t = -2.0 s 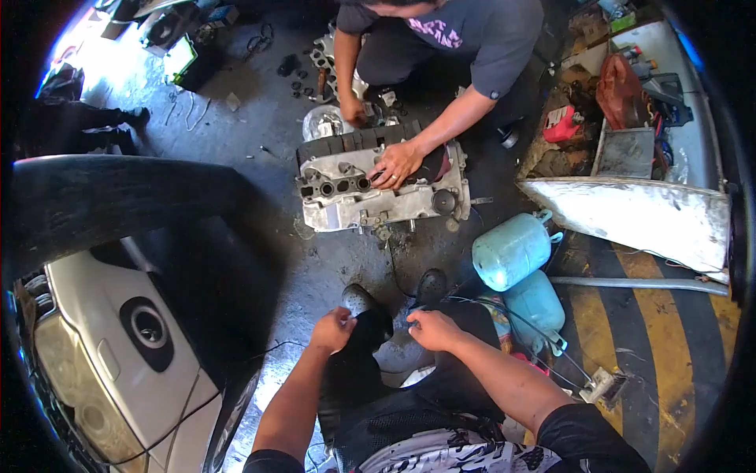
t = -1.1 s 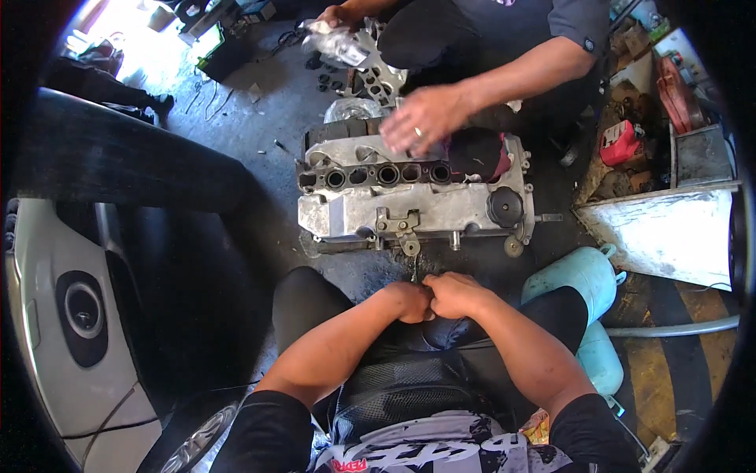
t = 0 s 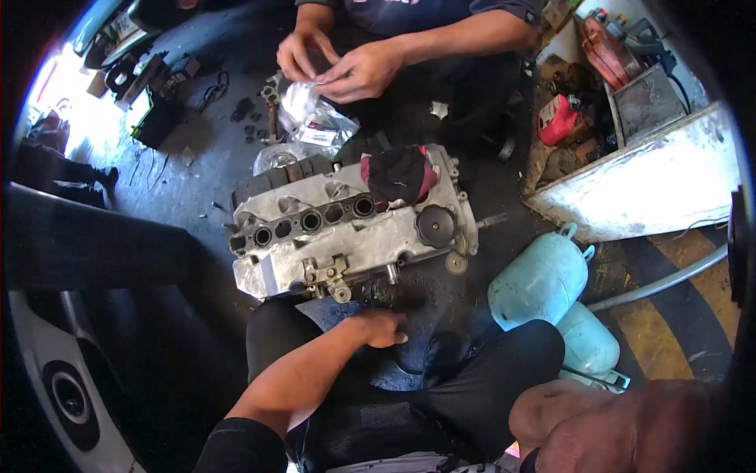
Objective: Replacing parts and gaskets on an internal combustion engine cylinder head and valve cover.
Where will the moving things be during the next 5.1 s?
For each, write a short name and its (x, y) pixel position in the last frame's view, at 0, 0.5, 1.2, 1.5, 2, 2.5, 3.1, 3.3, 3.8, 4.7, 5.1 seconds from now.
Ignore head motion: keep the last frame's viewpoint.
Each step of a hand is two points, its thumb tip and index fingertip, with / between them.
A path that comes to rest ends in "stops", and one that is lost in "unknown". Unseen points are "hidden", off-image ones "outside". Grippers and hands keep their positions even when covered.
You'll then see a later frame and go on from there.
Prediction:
black and maroon rag: (398, 175) (398, 175) (398, 175) (398, 175) (399, 168) (500, 160) (516, 167) (486, 190) (480, 212) stops
left hand: (408, 337)/(404, 319) (408, 340)/(406, 321) (418, 333)/(415, 314) (410, 330)/(406, 310) (413, 325)/(410, 307) (413, 326)/(411, 306) (411, 329)/(409, 309) (408, 331)/(406, 311) (414, 330)/(412, 310) (413, 321)/(411, 307) (418, 315)/(415, 298)
right hand: outside/(630, 468) (662, 460)/(659, 447) unknown

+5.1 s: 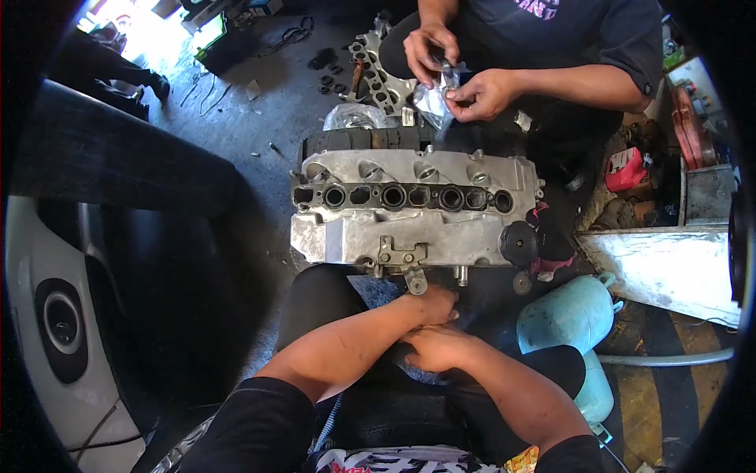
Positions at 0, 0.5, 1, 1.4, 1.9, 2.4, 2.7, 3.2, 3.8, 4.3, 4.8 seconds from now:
left hand: (456, 319)/(454, 302) (383, 346)/(388, 328) (354, 192)/(353, 180) (360, 190)/(356, 184) (291, 138)/(280, 143) (296, 190)/(297, 178) (302, 191)/(304, 181) (259, 183)/(252, 187) (294, 192)/(290, 180) (295, 189)/(291, 184) (248, 188)/(240, 191)
right hand: (409, 359)/(402, 338) (406, 373)/(400, 356) (417, 359)/(408, 344) (419, 358)/(408, 345) (419, 364)/(410, 345) (421, 361)/(412, 343) (421, 359)/(412, 342) stops

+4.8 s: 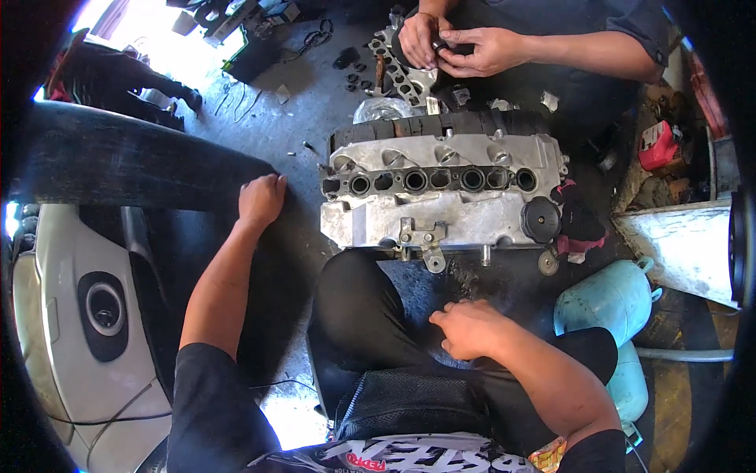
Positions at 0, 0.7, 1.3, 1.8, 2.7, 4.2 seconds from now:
left hand: (282, 184)/(275, 187) (317, 185)/(309, 177) (323, 185)/(318, 194) (313, 179)/(304, 188) (287, 203)/(287, 194) (280, 173)/(270, 175)

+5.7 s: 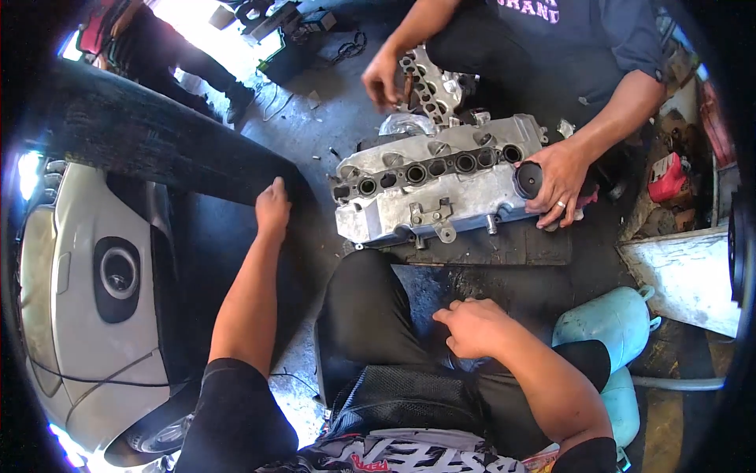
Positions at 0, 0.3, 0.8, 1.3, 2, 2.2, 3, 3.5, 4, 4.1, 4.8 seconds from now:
left hand: (283, 184)/(288, 191) (313, 194)/(308, 188) (336, 185)/(337, 179) (336, 181)/(336, 177) (309, 198)/(305, 194) (296, 224)/(292, 220) (342, 184)/(340, 176) (332, 185)/(331, 180) (315, 184)/(314, 177) (351, 183)/(357, 175) (379, 168)/(371, 174)

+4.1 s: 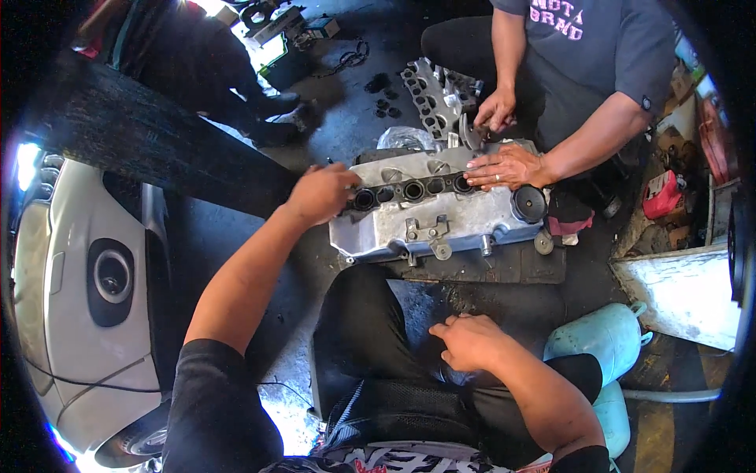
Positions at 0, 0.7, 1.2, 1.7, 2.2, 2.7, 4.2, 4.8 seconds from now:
left hand: (345, 198)/(352, 189) (375, 184)/(366, 188) (428, 182)/(420, 173) (422, 167)/(415, 167) (428, 191)/(427, 192) (433, 187)/(426, 184) (393, 145)/(388, 158) (428, 180)/(422, 172)
right hand: (448, 355)/(437, 330) (449, 354)/(437, 330) (446, 352)/(437, 332) (447, 353)/(438, 332) (448, 349)/(437, 333) (448, 348)/(438, 332) (487, 321)/(486, 292) (481, 321)/(478, 291)

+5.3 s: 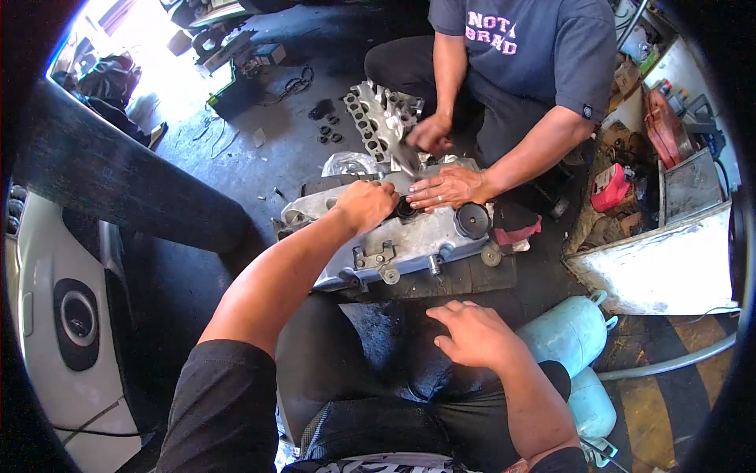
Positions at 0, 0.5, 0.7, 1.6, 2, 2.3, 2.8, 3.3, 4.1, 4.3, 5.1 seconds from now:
left hand: (385, 206)/(387, 201) (323, 171)/(314, 168) (323, 182)/(316, 173) (380, 202)/(376, 197) (303, 171)/(297, 178) (373, 207)/(363, 197) (377, 204)/(372, 201) (375, 200)/(372, 192) (380, 206)/(385, 202) (385, 208)/(388, 206) (258, 196)/(248, 168)

